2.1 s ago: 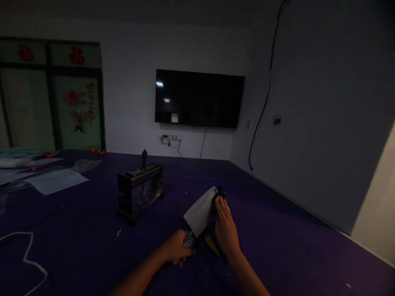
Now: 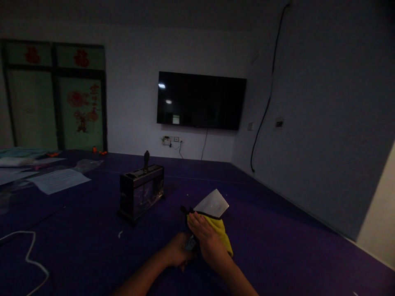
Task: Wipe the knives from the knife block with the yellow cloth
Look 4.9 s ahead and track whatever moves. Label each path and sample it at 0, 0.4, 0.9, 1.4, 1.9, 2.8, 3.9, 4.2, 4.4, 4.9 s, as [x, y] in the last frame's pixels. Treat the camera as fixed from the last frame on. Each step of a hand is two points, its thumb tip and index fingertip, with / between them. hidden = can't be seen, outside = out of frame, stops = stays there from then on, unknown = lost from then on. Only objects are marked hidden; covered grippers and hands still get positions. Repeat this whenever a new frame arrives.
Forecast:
wide steel cleaver: [209, 208] [210, 209] [201, 223] [213, 206] [210, 209] [207, 224] [174, 144] [147, 140] [138, 150] [141, 153]
yellow and grey cloth: [217, 229] [217, 230] [221, 220] [221, 228] [217, 231] [227, 225] [230, 239] stops
left hand: [194, 259]/[195, 257] [195, 259]/[196, 256] [195, 263]/[195, 256] [195, 261]/[195, 256] [195, 258]/[196, 256] [194, 264]/[194, 260] [153, 159]/[151, 158] [126, 125]/[127, 125] [125, 131]/[127, 133] [134, 135]/[135, 139]
right hand: [203, 237]/[186, 224] [203, 235]/[186, 222] [214, 226]/[200, 209] [208, 231]/[193, 214] [203, 237]/[185, 221] [231, 219]/[224, 199] [211, 240]/[196, 235] stops

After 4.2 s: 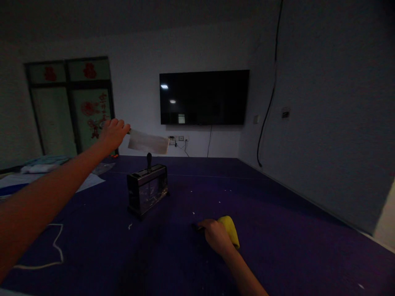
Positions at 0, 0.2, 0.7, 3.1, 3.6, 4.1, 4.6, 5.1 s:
wide steel cleaver: [146, 142] [139, 152] [141, 155] [159, 160] stops
yellow and grey cloth: [228, 229] [228, 230] [228, 230] [229, 229] [230, 229] [221, 232] [211, 235] [211, 236]
slim black-handled knife: [149, 161] hidden hidden hidden [142, 127] [183, 189] [205, 212] [209, 208]
left hand: [126, 131]/[128, 131] [126, 136]/[128, 138] [134, 139]/[136, 143] unknown
right hand: [209, 232]/[195, 226] [210, 232]/[196, 226] [210, 231]/[197, 226] [209, 231]/[197, 226] [209, 225]/[200, 218] unknown

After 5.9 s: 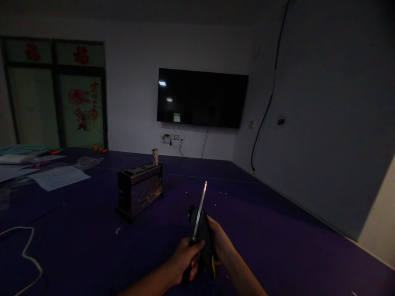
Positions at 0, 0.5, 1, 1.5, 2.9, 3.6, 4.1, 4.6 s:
yellow and grey cloth: [207, 241] [205, 251] [207, 252] [207, 252] [207, 244] [213, 238] [212, 239] [208, 244]
slim black-handled knife: [199, 218] [198, 216] [200, 217] [200, 217] [203, 217] [208, 224] [207, 223] [205, 219]
left hand: [204, 240]/[200, 250] [203, 240]/[198, 251] [204, 242]/[199, 253] [204, 243]/[198, 252] [206, 245]/[201, 251] [209, 251]/[205, 253] [208, 250]/[202, 250] [206, 247]/[201, 246]
right hand: [205, 217]/[198, 221] [200, 226]/[193, 229] [196, 228]/[196, 231] [196, 229]/[193, 231] [199, 224]/[197, 223] [212, 215]/[210, 212] [211, 218]/[207, 215] [201, 225]/[199, 221]

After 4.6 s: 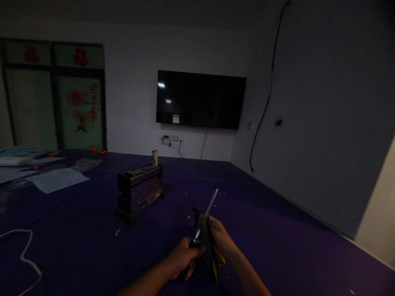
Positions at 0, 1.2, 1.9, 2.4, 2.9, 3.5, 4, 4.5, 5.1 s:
yellow and grey cloth: [208, 245] [206, 246] [206, 245] [207, 245] [211, 240] [214, 236] [212, 239] [210, 242] [209, 244]
left hand: [205, 247]/[201, 247] [204, 242]/[200, 247] [205, 243]/[200, 249] [205, 244]/[200, 251] [208, 249]/[203, 256] [209, 253]/[202, 261] [207, 252]/[201, 253] stops
right hand: [201, 226]/[199, 222] [197, 225]/[195, 223] [199, 223]/[197, 224] [201, 222]/[199, 224] [208, 219]/[207, 220] [215, 215]/[213, 214] unknown

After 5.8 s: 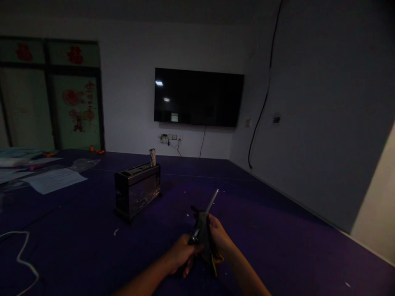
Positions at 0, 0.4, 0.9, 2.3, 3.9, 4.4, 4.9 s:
yellow and grey cloth: [207, 241] [207, 241] [207, 241] [207, 240] [219, 231] stops
slim black-handled knife: [204, 218] [204, 218] [204, 218] [204, 218] [210, 226] stops
left hand: [205, 246]/[200, 253] [205, 246]/[200, 252] [205, 245]/[200, 251] [205, 245]/[200, 249] [210, 251]/[205, 252] stops
right hand: [199, 221]/[197, 218] [199, 220]/[197, 219] [199, 221]/[197, 219] [200, 222]/[198, 218] [221, 208]/[219, 206] [224, 208]/[221, 206] [221, 210]/[218, 210]

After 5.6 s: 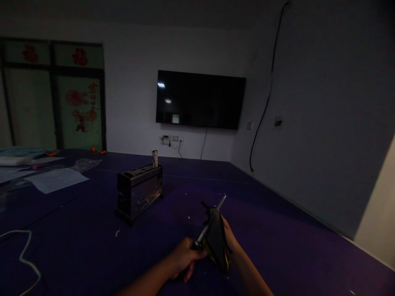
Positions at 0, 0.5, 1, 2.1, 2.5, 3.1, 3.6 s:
yellow and grey cloth: [216, 238] [209, 243] [208, 244] [217, 238] [222, 234] stops
slim black-handled knife: [208, 225] [205, 218] [205, 217] [209, 224] [212, 226] stops
right hand: [211, 219]/[208, 216] [201, 226]/[198, 221] [200, 229]/[198, 223] [212, 218]/[211, 215] [221, 214]/[220, 212] stops

